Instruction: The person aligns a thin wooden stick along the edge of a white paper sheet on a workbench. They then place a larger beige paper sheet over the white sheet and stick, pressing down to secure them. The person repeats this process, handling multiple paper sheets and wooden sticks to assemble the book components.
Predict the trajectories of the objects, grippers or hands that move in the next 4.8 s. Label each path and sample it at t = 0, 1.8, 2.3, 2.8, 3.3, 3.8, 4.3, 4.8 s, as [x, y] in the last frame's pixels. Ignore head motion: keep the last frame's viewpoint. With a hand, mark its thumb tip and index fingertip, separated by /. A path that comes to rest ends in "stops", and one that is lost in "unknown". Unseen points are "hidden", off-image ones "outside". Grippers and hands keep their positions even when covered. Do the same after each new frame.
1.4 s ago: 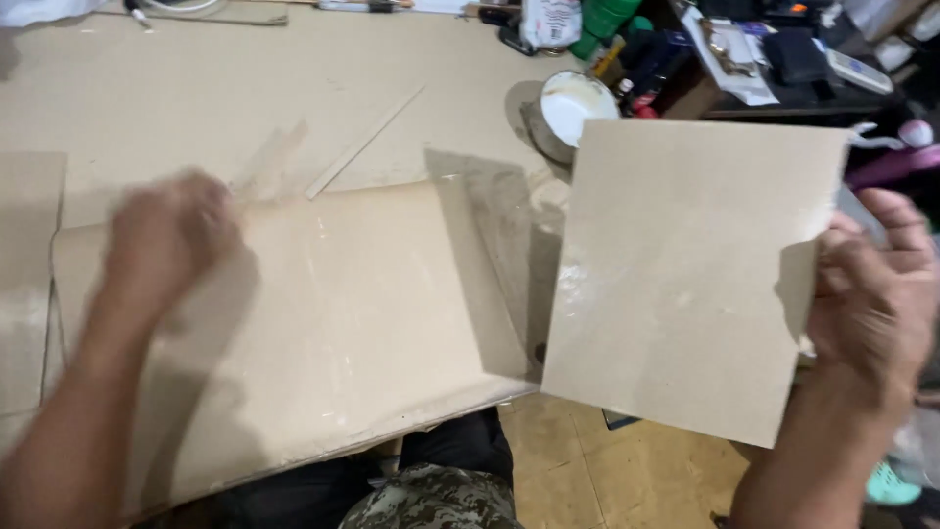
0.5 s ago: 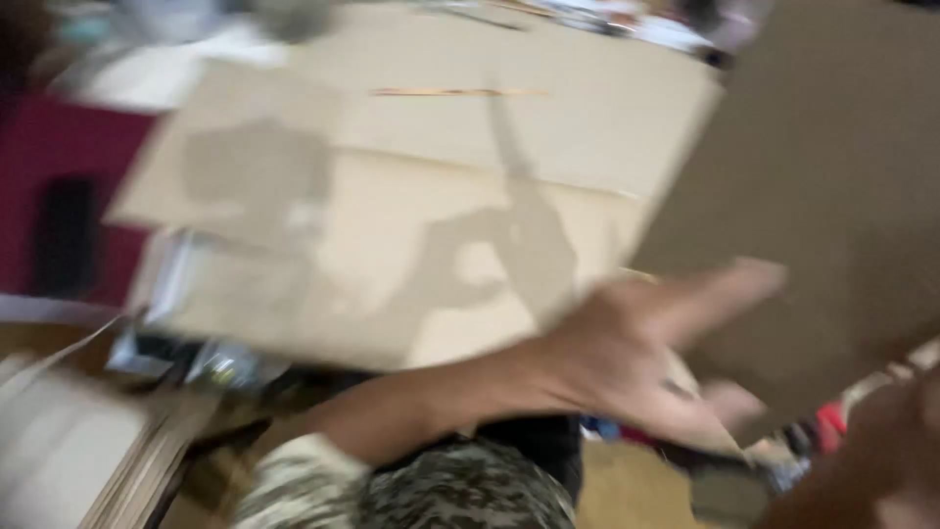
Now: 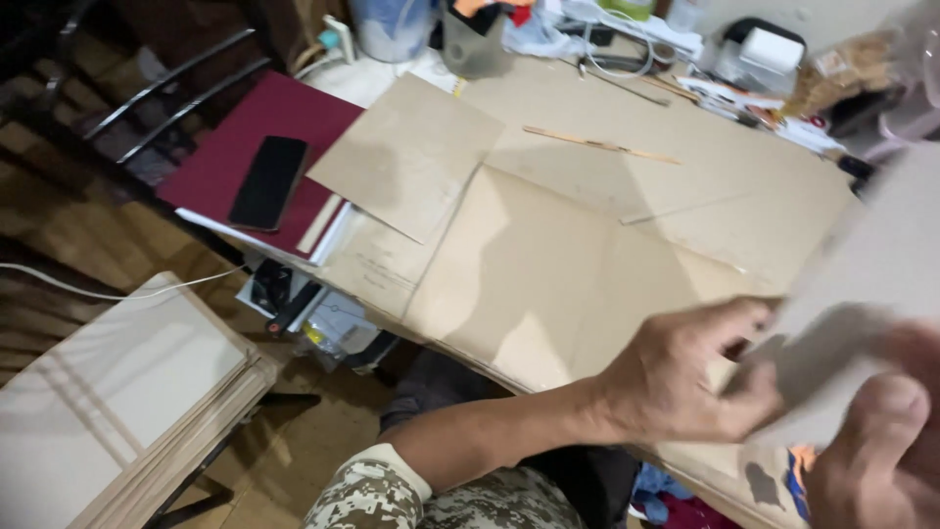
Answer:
white-faced cardboard sheet: [874, 301] hidden [755, 389] [689, 359] [666, 353] stops
glossy brown cardboard sheet: [408, 156] [411, 168] [398, 156] [458, 255] [509, 289] stops
left hand: [767, 370]/[792, 321] [406, 154]/[353, 114] [363, 125]/[363, 119] [406, 215]/[429, 162] [481, 270]/[468, 218] [489, 268]/[473, 220] [483, 272]/[472, 223] [486, 275]/[473, 232]

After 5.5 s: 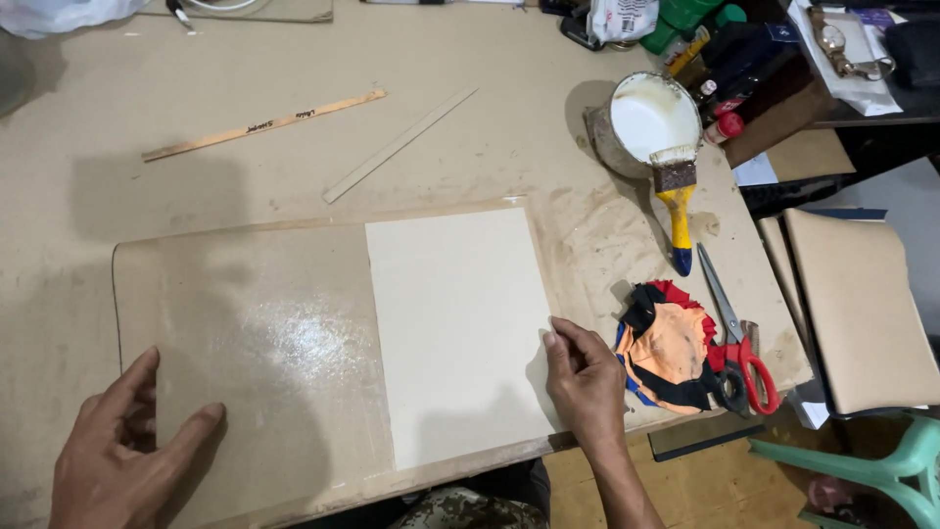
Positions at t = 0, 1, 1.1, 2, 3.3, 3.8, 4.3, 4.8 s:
white-faced cardboard sheet: [463, 335] [468, 324] [470, 323] [489, 316] [468, 332] [477, 326] [480, 312] [491, 305]
glossy brown cardboard sheet: [272, 367] [278, 370] [276, 369] [283, 368] [261, 373] [267, 375] [273, 371] [317, 358]
left hand: [213, 409]/[151, 353] [230, 402]/[163, 354] [234, 405]/[166, 356] [250, 415]/[184, 362] [218, 430]/[147, 363] [235, 423]/[163, 374] [245, 425]/[180, 367] [256, 415]/[199, 355]
right hand: [548, 338]/[553, 322] [550, 329]/[554, 315] [555, 329]/[557, 315] [569, 330]/[563, 316] [562, 346]/[559, 321] [573, 334]/[559, 330] [574, 344]/[571, 326] [558, 327]/[566, 310]

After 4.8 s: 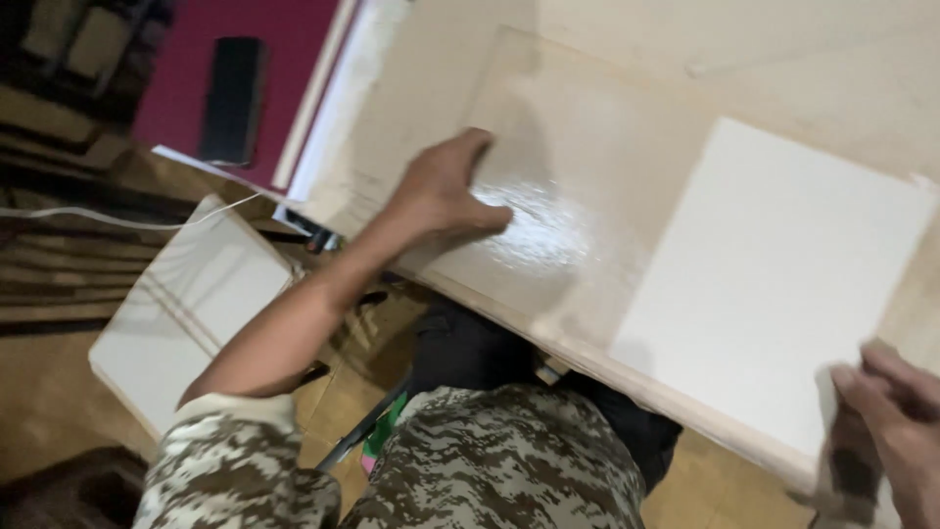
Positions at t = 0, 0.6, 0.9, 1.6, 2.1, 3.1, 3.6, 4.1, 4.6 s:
white-faced cardboard sheet: [771, 287] [779, 291] [785, 302] [735, 273] [765, 265] stops
glossy brown cardboard sheet: [576, 206] [572, 190] [575, 186] [522, 179] [526, 174] [529, 174] [553, 184] [567, 180] [563, 175]
left hand: [504, 214]/[492, 138] [505, 183]/[488, 104] [512, 180]/[497, 110] [499, 199]/[474, 114] [504, 193]/[485, 109] [510, 196]/[488, 119] [517, 193]/[497, 114] [519, 182]/[490, 109] [455, 160]/[438, 101]
right hand: [837, 370]/[867, 362] [873, 362]/[869, 360] [883, 387]/[878, 380] [870, 357]/[894, 340] [901, 271]/[930, 243] [806, 404]/[821, 390] [740, 397]/[766, 352] [729, 136]/[746, 103] [736, 130]/[745, 107]

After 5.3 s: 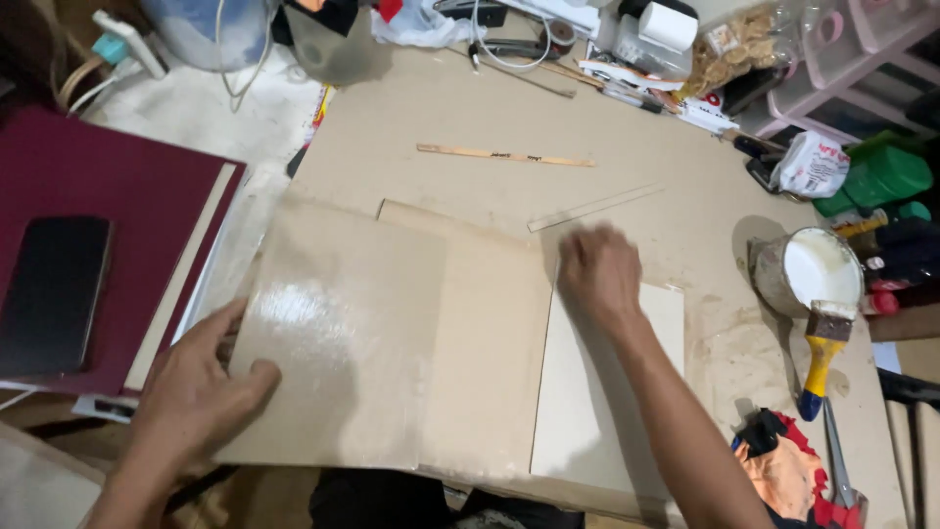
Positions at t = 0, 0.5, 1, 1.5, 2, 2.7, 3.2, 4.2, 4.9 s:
thin wooden stick: [508, 156] [515, 150] [559, 385] [515, 364] [539, 363] [543, 359] [543, 354] stops
narrow cardboard spine strip: [596, 206] [596, 206] [603, 186] [517, 223] [471, 280] [515, 322] [523, 322] [520, 336] [521, 343]
left hand: [267, 366]/[241, 298] [493, 275]/[501, 254] [538, 203]/[555, 212] [480, 290]/[483, 275] [446, 365]/[453, 350] [492, 400]/[497, 387] [503, 396]/[504, 387] [506, 394]/[507, 391] [509, 402]/[510, 397]
right hand: [575, 241]/[586, 267] [579, 173]/[566, 173] [570, 441]/[563, 424] [513, 403]/[520, 398] [520, 391]/[525, 352] [521, 441]/[530, 385] [528, 449]/[530, 388] [523, 485]/[515, 418] [521, 476]/[513, 419]

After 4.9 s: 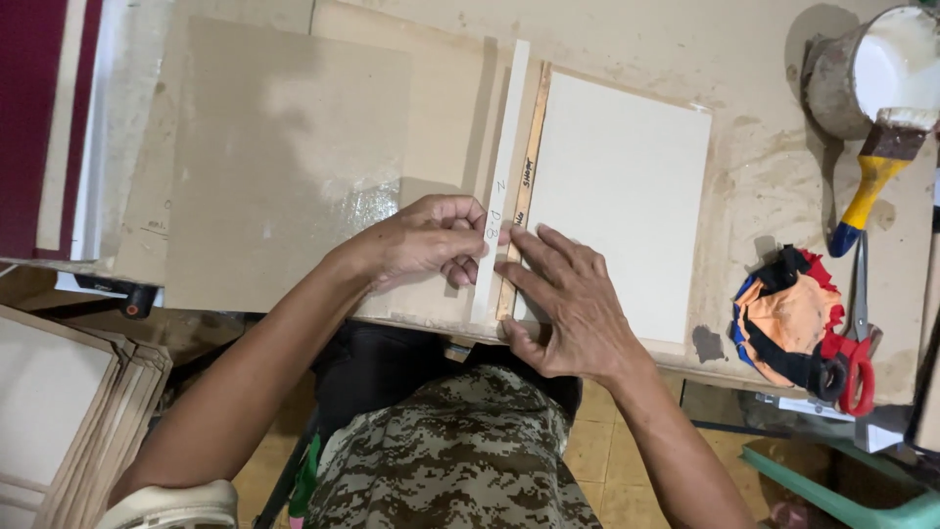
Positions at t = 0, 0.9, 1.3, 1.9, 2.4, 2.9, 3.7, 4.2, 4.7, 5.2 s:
narrow cardboard spine strip: [501, 182] [517, 176] [466, 147] [518, 171] [525, 178] [525, 181] [517, 186] stops
left hand: [487, 251]/[489, 247] [508, 237]/[500, 238] [467, 230]/[458, 221] [498, 258]/[499, 247] [494, 259]/[502, 249] [494, 260]/[502, 250] [487, 232]/[510, 188] [494, 267]/[519, 214] [532, 148]/[541, 88] [529, 146]/[543, 96]
right hand: [505, 329]/[495, 272] [508, 299]/[514, 229] [506, 283]/[512, 204] [521, 276]/[517, 255] [522, 270]/[516, 254] [521, 271]/[517, 255] [491, 305]/[513, 249] [491, 303]/[509, 249] [493, 299]/[509, 242] [502, 272]/[511, 210]

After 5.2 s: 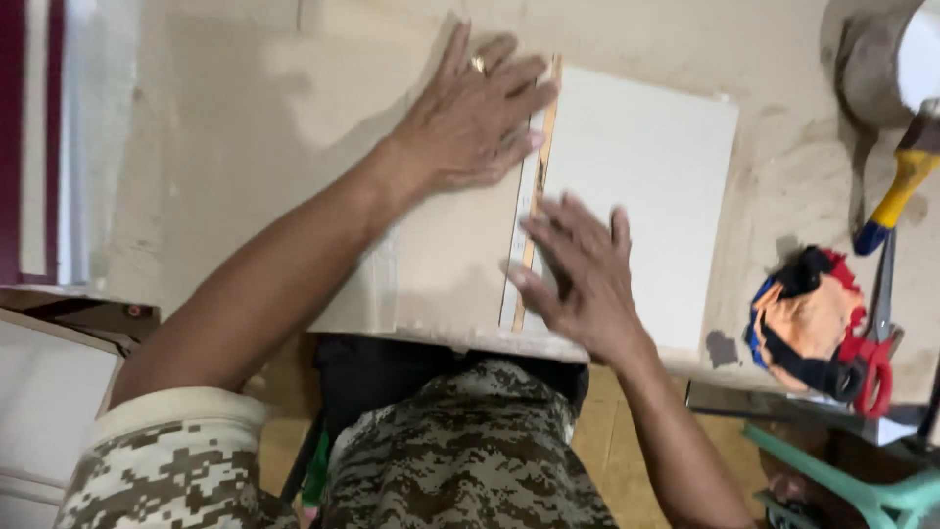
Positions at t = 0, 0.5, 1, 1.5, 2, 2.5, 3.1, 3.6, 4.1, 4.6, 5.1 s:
white-faced cardboard sheet: [632, 209] [632, 209] [632, 209] [632, 209] [632, 209] [632, 209] [632, 209] [637, 212] [644, 204] [612, 212] [637, 202]
thin wooden stick: [539, 191] [542, 185] [537, 198] [541, 194] [544, 193] [508, 179] [513, 186] [526, 179] [528, 155] [496, 157] [519, 169]
narrow cardboard spine strip: [526, 194] [526, 194] [526, 194] [526, 194] [526, 194] [526, 194] [526, 194] [526, 194] [551, 167] [519, 170] [548, 180]
large beige cover paper: [499, 198] [499, 198] [499, 198] [499, 198] [499, 198] [499, 198] [499, 198] [507, 175] [526, 144] [500, 142] [519, 158]
left hand: [542, 144]/[557, 87] [542, 140]/[555, 89] [562, 112]/[557, 66] [513, 251]/[528, 128] [513, 253]/[532, 123] [459, 154]/[481, 102] [495, 287]/[506, 203] [499, 282]/[517, 196] [497, 259]/[516, 167] [460, 253]/[495, 158] [506, 271]/[515, 181]
right hand: [515, 281]/[524, 217] [498, 285]/[515, 204] [504, 371]/[496, 322] [577, 52]/[564, 53] [587, 28]/[589, 17] [535, 314]/[538, 319] [602, 337]/[605, 309] [626, 344]/[631, 300] [733, 270]/[747, 237] [705, 266]/[715, 236] [731, 252]/[753, 222]

